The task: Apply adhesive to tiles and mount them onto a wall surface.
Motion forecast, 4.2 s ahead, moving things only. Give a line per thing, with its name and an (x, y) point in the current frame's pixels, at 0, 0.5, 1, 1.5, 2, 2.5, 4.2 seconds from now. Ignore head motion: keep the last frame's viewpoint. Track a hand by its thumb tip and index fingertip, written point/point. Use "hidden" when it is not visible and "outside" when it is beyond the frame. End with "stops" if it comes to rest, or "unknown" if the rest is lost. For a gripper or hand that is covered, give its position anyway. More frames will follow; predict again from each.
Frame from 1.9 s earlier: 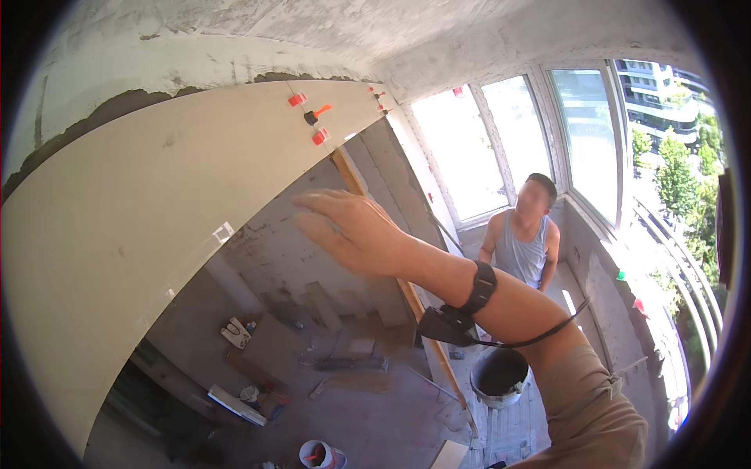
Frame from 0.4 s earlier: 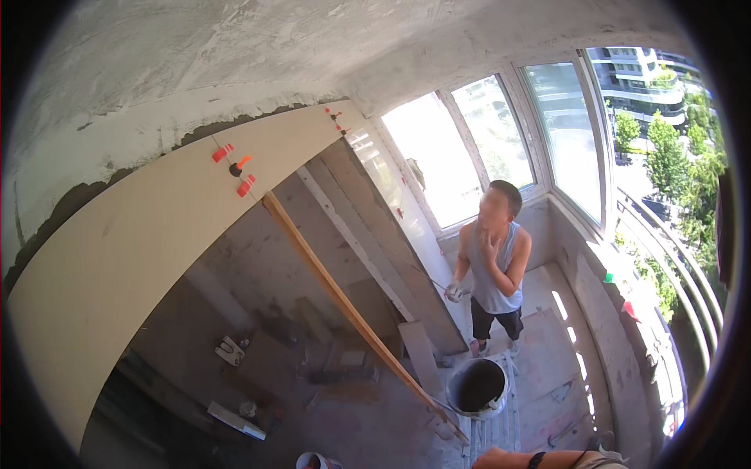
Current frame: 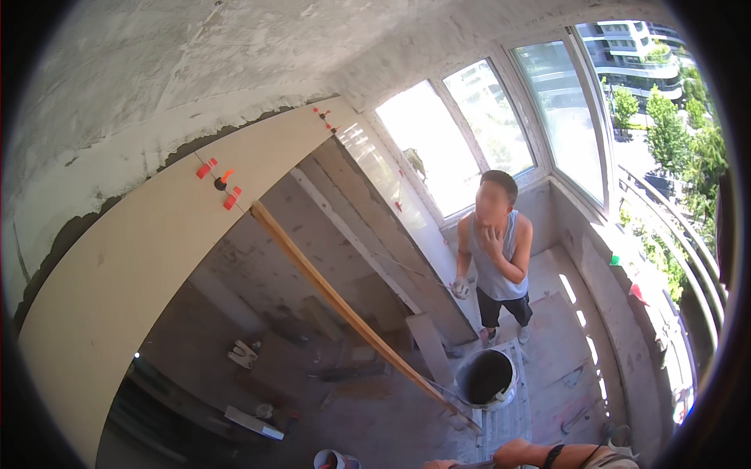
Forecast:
rectangular beige tile: (474, 464) (492, 454) (541, 456) (539, 462) (515, 462) (518, 467) outside
left hand: outside/(442, 467) (432, 468)/(431, 463) (426, 384)/(419, 368) (440, 466)/(442, 464) outside outside (415, 398)/(411, 387)
right hand: (498, 467)/(504, 461) (530, 456)/(538, 451) (568, 468)/(576, 465) outside (544, 466)/(552, 464) outside/(549, 468) outside

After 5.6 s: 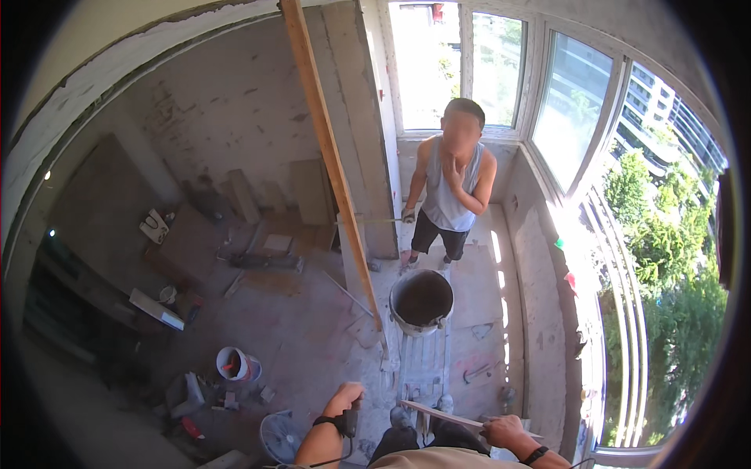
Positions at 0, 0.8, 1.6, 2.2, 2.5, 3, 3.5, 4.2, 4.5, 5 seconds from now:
rectangular beige tile: (458, 420) (466, 422) (448, 419) (445, 416) (432, 411) (415, 389) (418, 379) (423, 378) stops
left hand: (362, 388)/(360, 390) (378, 334)/(376, 324) (370, 413)/(381, 421) (410, 412)/(424, 416) (404, 420)/(404, 417) (387, 399)/(389, 395) (397, 388)/(399, 387) (384, 392)/(386, 393) (386, 392)/(389, 394) (392, 316)/(393, 314)
right hand: (480, 432)/(487, 429) (489, 439)/(490, 436) (473, 431)/(478, 430) (468, 423)/(466, 420) (455, 423)/(451, 418) (483, 384)/(487, 386) (466, 373)/(466, 381) (463, 375)/(466, 381) (463, 376)/(468, 378) (441, 323)/(438, 315)

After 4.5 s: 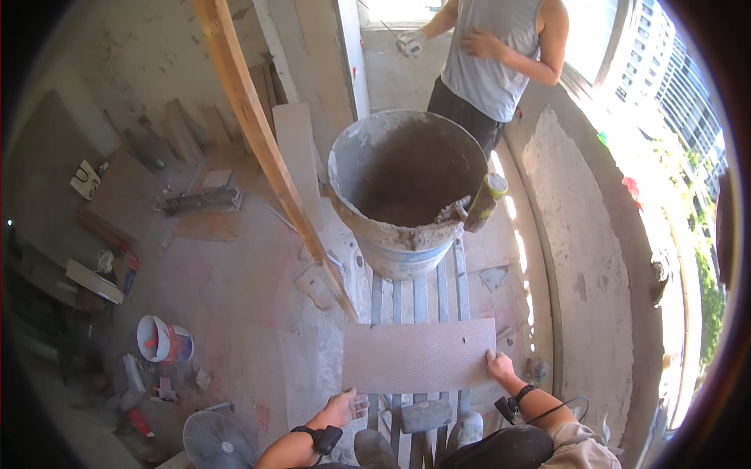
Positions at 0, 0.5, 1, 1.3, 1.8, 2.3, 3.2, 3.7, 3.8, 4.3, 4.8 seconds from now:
large mortar bucket: (406, 188) (406, 188) (474, 223) (498, 260) (488, 276) (497, 274) (499, 280) (491, 278) (495, 278) stops
mortar trowel: (467, 209) (461, 208) (495, 314) (511, 251) hidden hidden hidden hidden hidden hidden hidden
left hand: (353, 385)/(360, 388) (344, 219)/(351, 224) (416, 243)/(404, 204) (455, 277)/(449, 221) (445, 314)/(438, 250) (454, 304)/(448, 239) (453, 310)/(453, 243) (445, 312)/(442, 246) (447, 311)/(445, 244) (454, 313)/(451, 250) (460, 314)/(453, 253)
right hand: (489, 349)/(495, 352) (476, 213)/(467, 189) (525, 337)/(528, 327) (516, 281)/(518, 281) (461, 215)/(459, 202) (445, 271)/(443, 268) (448, 251)/(445, 248) (470, 261)/(471, 262) (466, 258)/(467, 257) (482, 249)/(483, 248) (486, 238)/(485, 234)

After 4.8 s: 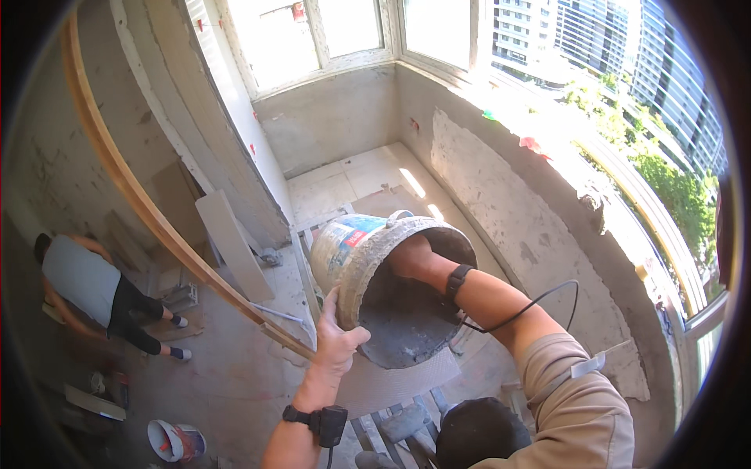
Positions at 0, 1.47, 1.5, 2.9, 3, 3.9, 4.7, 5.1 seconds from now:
large mortar bucket: (394, 288) (381, 290) (381, 291) (355, 272) (349, 275) (339, 262) (362, 282) (362, 292)
mortar trowel: hidden hidden hidden (412, 370) (415, 368) (464, 311) (439, 289) (332, 333)
left hand: (364, 331)/(345, 286) (368, 348)/(339, 303) (368, 349)/(340, 305) (309, 302)/(297, 270) (308, 307)/(294, 274) (288, 278)/(281, 260) (313, 297)/(300, 271) (311, 321)/(295, 292)
right hand: (390, 259)/(389, 255) (402, 297)/(404, 296) (400, 299)/(402, 298) (444, 376)/(447, 366) (450, 377)/(450, 364) (478, 342)/(480, 331) (476, 317)/(483, 312) (352, 327)/(360, 348)

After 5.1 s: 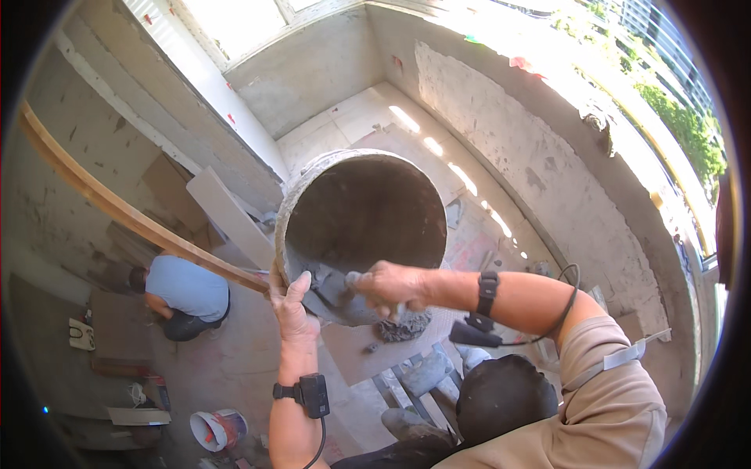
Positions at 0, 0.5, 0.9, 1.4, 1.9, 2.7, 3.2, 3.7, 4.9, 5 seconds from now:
large mortar bucket: (361, 236) (367, 241) (370, 237) (371, 233) stops
mortar trowel: (336, 285) (343, 268) (318, 253) (314, 231) (343, 238) (353, 250) (368, 216) (372, 204) (362, 255) (354, 257)
left hand: (309, 275)/(290, 246) (312, 290)/(292, 253) (321, 291)/(303, 251) (321, 285)/(300, 247) (338, 277)/(313, 237) (340, 271)/(317, 231) (344, 272)/(320, 231) (349, 268)/(323, 229) (356, 287)/(326, 242) (351, 288)/(322, 245)
right hand: (356, 276)/(368, 297) (347, 273)/(349, 283) (327, 248)/(325, 257) (336, 234)/(335, 235) (367, 251)/(366, 248) (371, 255)/(371, 253) (378, 234)/(379, 233) (384, 218)/(385, 220) (372, 261)/(372, 259) (363, 263)/(363, 261)

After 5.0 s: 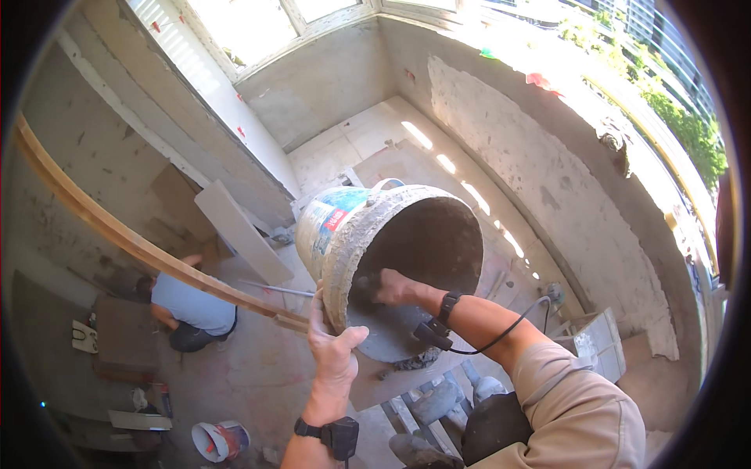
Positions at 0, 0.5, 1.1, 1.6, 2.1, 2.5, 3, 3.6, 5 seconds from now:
rectangular beige tile: (405, 371) (405, 371) (405, 371) (405, 371) (405, 371) (405, 371) (405, 371) (405, 371) (419, 354)
large mortar bucket: (391, 270) (383, 245) (378, 233) (392, 233) (397, 251) (380, 260) (373, 262) (346, 230) (333, 201)
mortar trowel: (365, 285) (398, 259) (438, 342) (381, 211) (398, 220) (361, 262) (324, 277) (360, 234) (458, 345)
left hand: (363, 327)/(332, 280) (328, 301)/(304, 265) (314, 290)/(291, 257) (349, 266)/(322, 230) (350, 294)/(325, 254) (323, 315)/(302, 271) (323, 320)/(304, 277) (289, 291)/(283, 270) (339, 380)/(344, 389)
right hand: (374, 292)/(374, 289) (456, 288)/(452, 274) (487, 347)/(484, 337) (411, 229)/(399, 213) (406, 243)/(403, 231) (370, 292)/(371, 292) (329, 273)/(333, 286) (428, 262)/(409, 253) (492, 363)/(497, 352)

